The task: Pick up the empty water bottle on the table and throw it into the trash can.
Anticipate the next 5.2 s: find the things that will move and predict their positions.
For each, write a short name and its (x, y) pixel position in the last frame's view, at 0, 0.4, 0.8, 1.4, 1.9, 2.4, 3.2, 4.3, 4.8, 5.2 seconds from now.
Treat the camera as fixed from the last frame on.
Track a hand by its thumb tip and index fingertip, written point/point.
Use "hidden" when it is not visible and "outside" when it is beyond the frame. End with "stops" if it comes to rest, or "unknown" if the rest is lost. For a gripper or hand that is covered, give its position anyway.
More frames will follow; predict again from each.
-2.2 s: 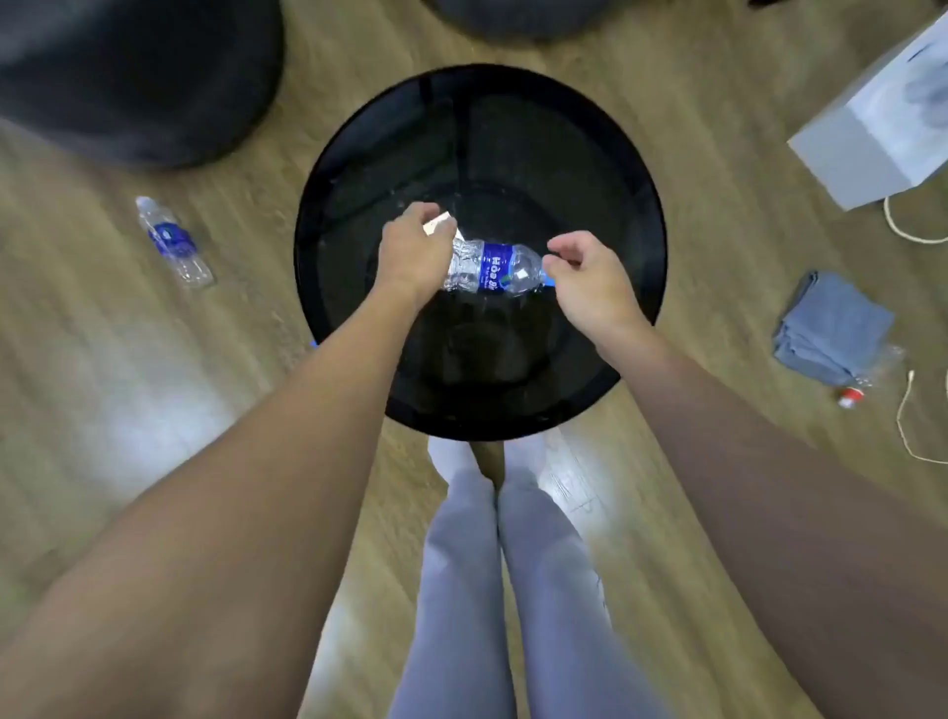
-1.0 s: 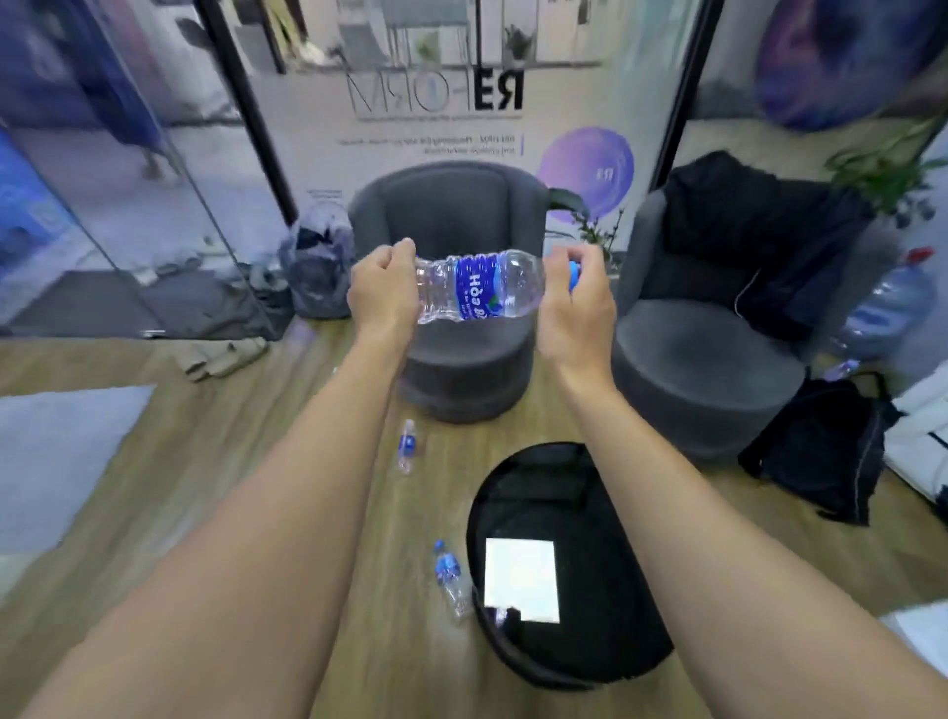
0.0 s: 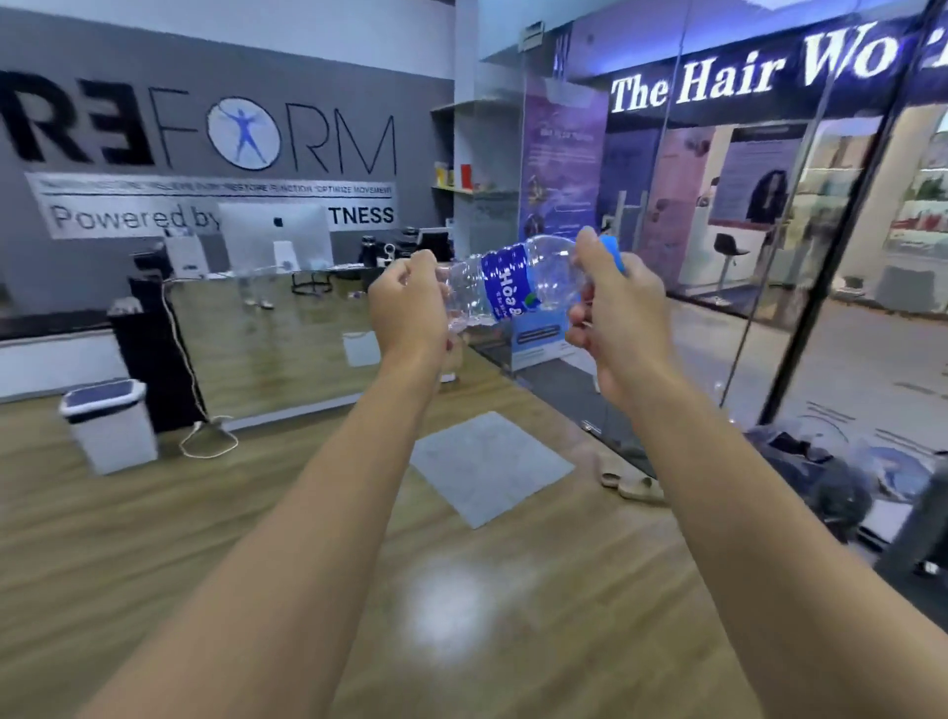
clear bottle with dark blue label and blue cap: (511, 280) (267, 267) (44, 264) outside outside outside outside (59, 384) (65, 372) (93, 401)
purple trash can lid: (101, 396) (101, 396) (101, 396) (101, 396) (101, 396) (101, 396) (101, 396) (102, 385) (118, 368) (118, 368)
left hand: (427, 261)/(445, 277) (210, 264)/(229, 273) outside/(18, 275) outside outside outside outside (53, 403)/(63, 404) (62, 391)/(69, 393) (58, 398)/(71, 398)
right hand: (585, 230)/(583, 266) (323, 228)/(324, 248) (96, 232)/(102, 248) outside outside outside outside (63, 373)/(68, 380) (61, 374)/(68, 367) (91, 395)/(103, 396)

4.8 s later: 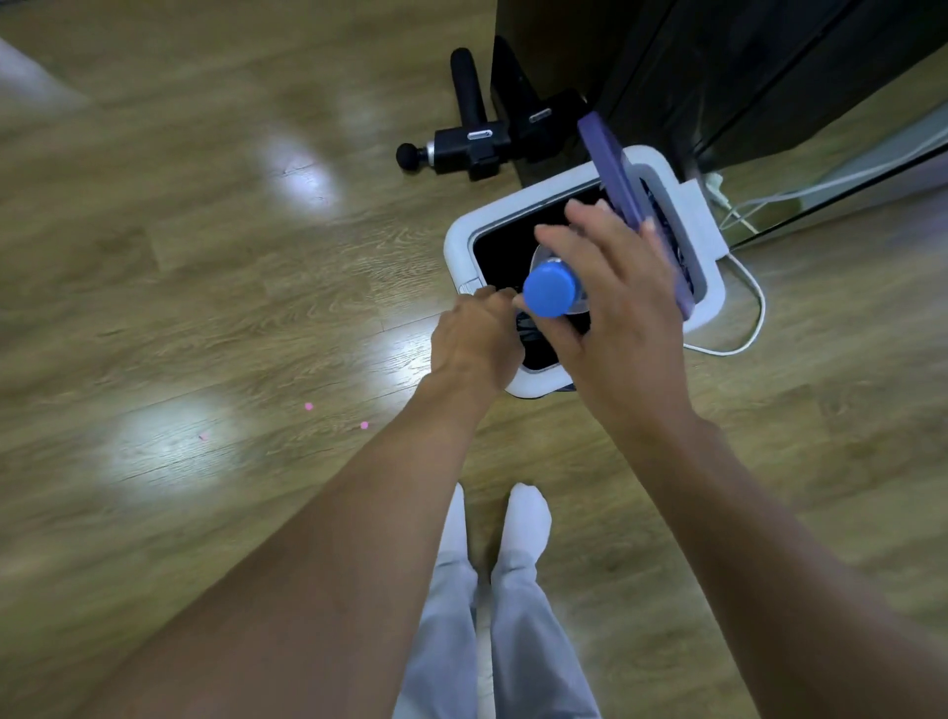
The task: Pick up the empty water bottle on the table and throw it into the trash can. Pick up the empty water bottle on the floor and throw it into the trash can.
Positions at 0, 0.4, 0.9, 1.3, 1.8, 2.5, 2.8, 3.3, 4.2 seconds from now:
clear bottle with dark blue label and blue cap: (552, 285) (552, 300) (535, 295) (604, 299) (604, 299) hidden hidden hidden hidden
left hand: (496, 322)/(511, 317) (464, 323)/(493, 306) (504, 271)/(515, 250) unknown
right hand: (536, 301)/(548, 235) (546, 278)/(571, 267) (537, 276)/(539, 262) unknown

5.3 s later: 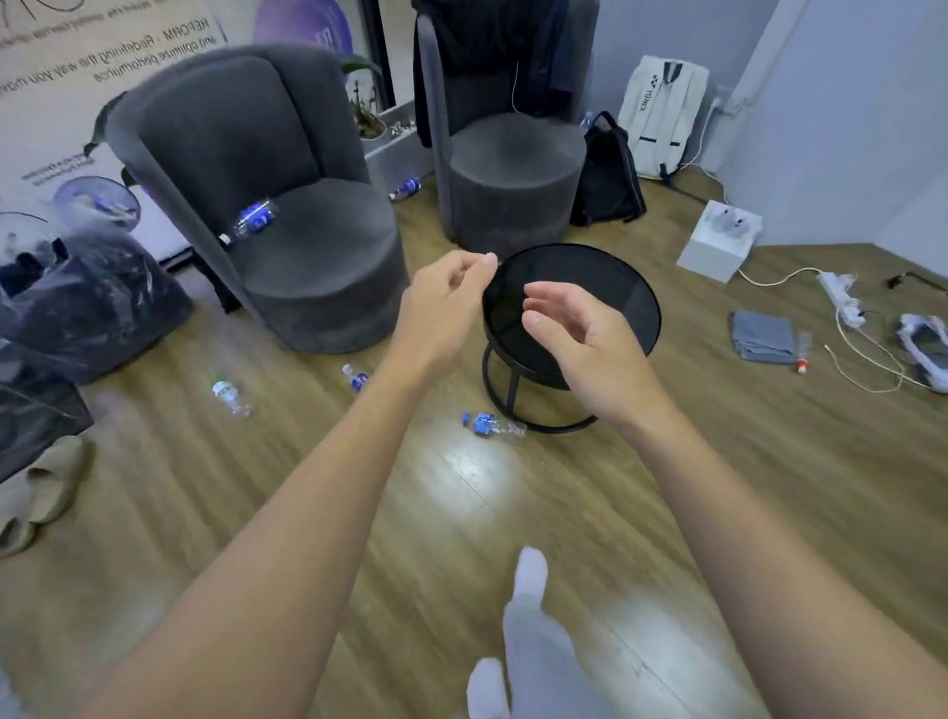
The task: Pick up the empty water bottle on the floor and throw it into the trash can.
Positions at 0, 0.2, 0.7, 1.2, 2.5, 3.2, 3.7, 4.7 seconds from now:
clear bottle with light blue label and blue cap: (493, 426) (493, 426) (493, 426) (485, 429) (105, 151) hidden hidden hidden
left hand: (491, 254)/(500, 266) (472, 259)/(477, 271) (466, 387)/(470, 388) (471, 417)/(469, 420) (140, 208)/(54, 135) unknown
right hand: (525, 311)/(519, 284) (490, 304)/(488, 289) (482, 401)/(483, 394) (484, 439)/(493, 425) outside/(96, 46) unknown

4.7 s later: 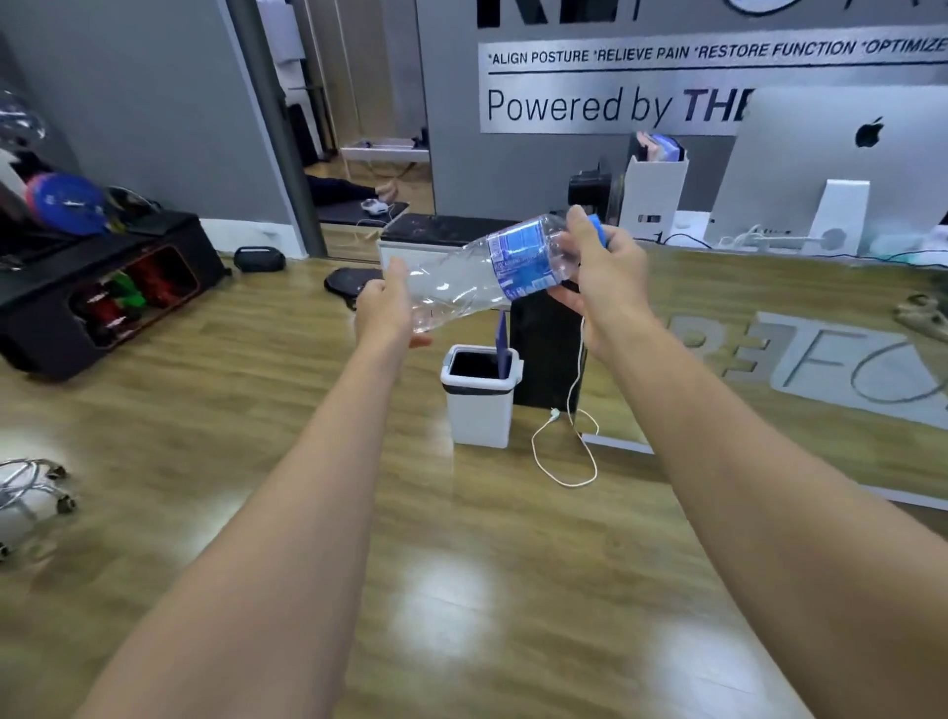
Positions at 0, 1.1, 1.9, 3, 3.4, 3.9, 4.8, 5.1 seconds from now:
clear bottle with light blue label and blue cap: (495, 271) (448, 250) (472, 331) hidden hidden hidden hidden hidden
left hand: (394, 255)/(411, 286) (431, 270)/(432, 268) (471, 326)/(474, 330) (554, 117)/(569, 140) (594, 107)/(611, 132) (880, 336)/(874, 367) unknown
right hand: (571, 211)/(568, 233) (456, 233)/(463, 236) (478, 331)/(486, 334) (540, 128)/(552, 129) (544, 117)/(592, 131) (759, 347)/(886, 394) unknown

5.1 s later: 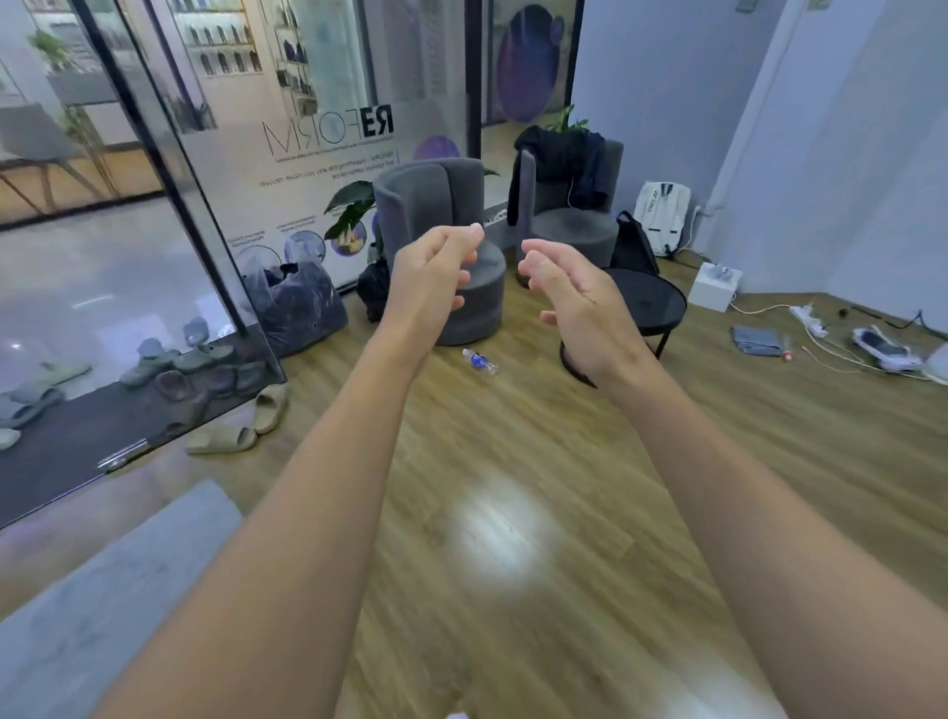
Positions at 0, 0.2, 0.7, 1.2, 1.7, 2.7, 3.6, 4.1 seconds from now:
clear bottle with blue label and white cap: (480, 362) (480, 362) (480, 362) (480, 362) (480, 362) (476, 359) (420, 158) (279, 89)
left hand: (477, 229)/(489, 238) (458, 182)/(469, 193) (472, 161)/(477, 171) (467, 171)/(471, 176) (471, 238)/(474, 238) (484, 349)/(479, 364) (400, 162)/(399, 172) (239, 69)/(248, 90)
right hand: (530, 253)/(519, 237) (504, 191)/(499, 186) (497, 157)/(495, 156) (477, 175)/(476, 177) (485, 242)/(483, 244) (480, 355)/(481, 360) (430, 128)/(428, 138) (301, 58)/(294, 65)

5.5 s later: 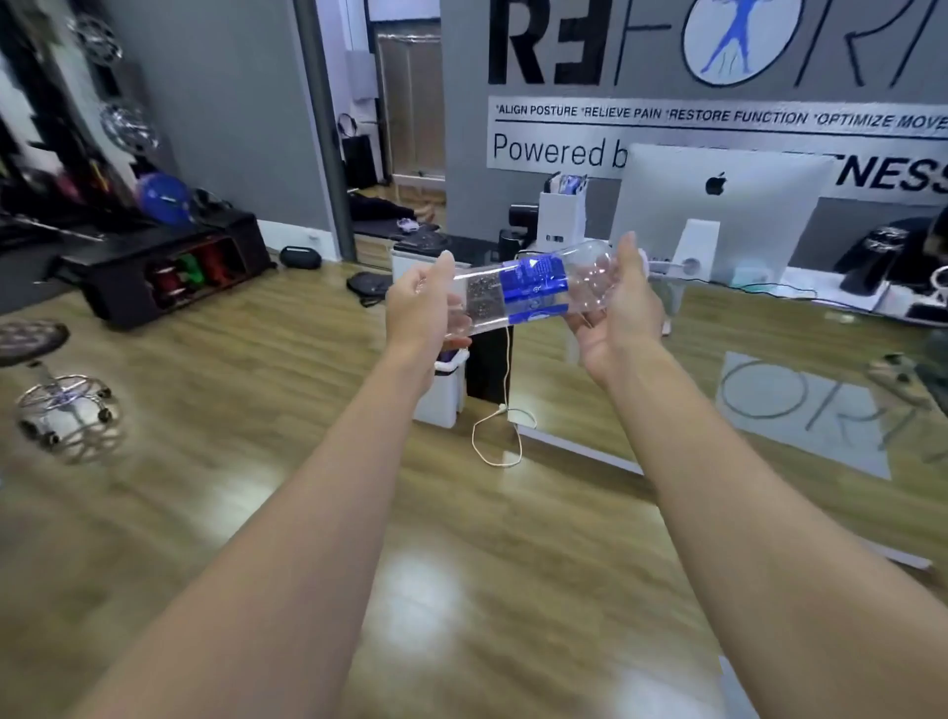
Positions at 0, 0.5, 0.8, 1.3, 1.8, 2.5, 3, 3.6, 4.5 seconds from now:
clear bottle with blue label and white cap: (530, 288) (430, 228) (399, 222) (393, 210) (394, 227) (418, 277) (424, 329) (431, 324) hidden
left hand: (446, 255)/(455, 283) (376, 198)/(382, 218) (355, 200)/(360, 217) (358, 190)/(362, 205) (370, 217)/(371, 224) (413, 280)/(416, 284) (420, 327)/(424, 334) (428, 320)/(430, 327) (461, 182)/(468, 191)
right hand: (615, 237)/(586, 253) (474, 190)/(466, 201) (431, 192)/(425, 204) (417, 187)/(412, 199) (415, 210)/(411, 217) (424, 263)/(430, 270) (422, 331)/(428, 334) (430, 330)/(437, 333) (464, 185)/(471, 187)

